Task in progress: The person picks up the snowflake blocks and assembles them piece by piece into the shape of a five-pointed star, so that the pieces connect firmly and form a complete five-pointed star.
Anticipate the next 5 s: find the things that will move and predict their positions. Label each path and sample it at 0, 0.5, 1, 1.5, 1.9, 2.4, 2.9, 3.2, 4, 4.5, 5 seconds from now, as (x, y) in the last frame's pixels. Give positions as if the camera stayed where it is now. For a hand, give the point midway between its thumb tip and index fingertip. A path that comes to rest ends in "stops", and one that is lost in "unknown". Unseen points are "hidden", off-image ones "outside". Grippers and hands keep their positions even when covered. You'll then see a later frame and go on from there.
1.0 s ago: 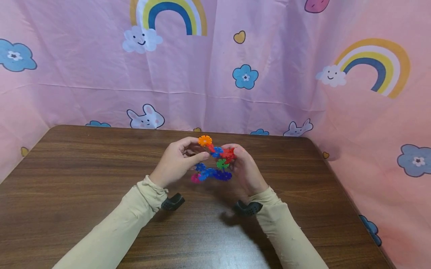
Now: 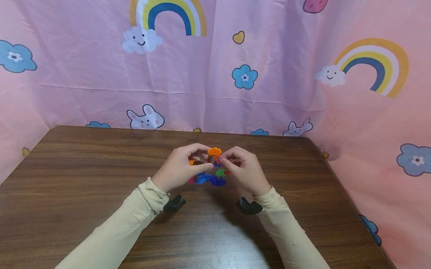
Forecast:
multicolored snowflake block assembly: (211, 169) (210, 167) (210, 167) (209, 162) (211, 163) (213, 164) (214, 165) (214, 165) (214, 170) (212, 167) (206, 155)
left hand: (206, 159) (199, 154) (200, 155) (193, 150) (200, 154) (203, 155) (204, 158) (205, 157) (204, 156) (202, 154) (191, 140)
right hand: (213, 160) (215, 158) (215, 156) (221, 151) (221, 151) (223, 148) (223, 147) (223, 148) (223, 150) (223, 147) (224, 151)

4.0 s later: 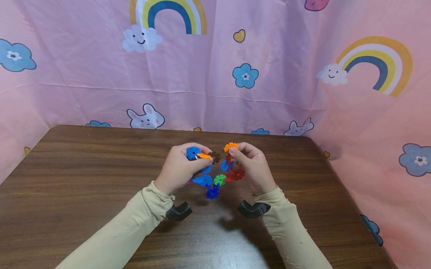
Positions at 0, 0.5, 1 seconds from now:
multicolored snowflake block assembly: (215, 170) (213, 167) (206, 155)
left hand: (205, 156) (203, 153) (192, 140)

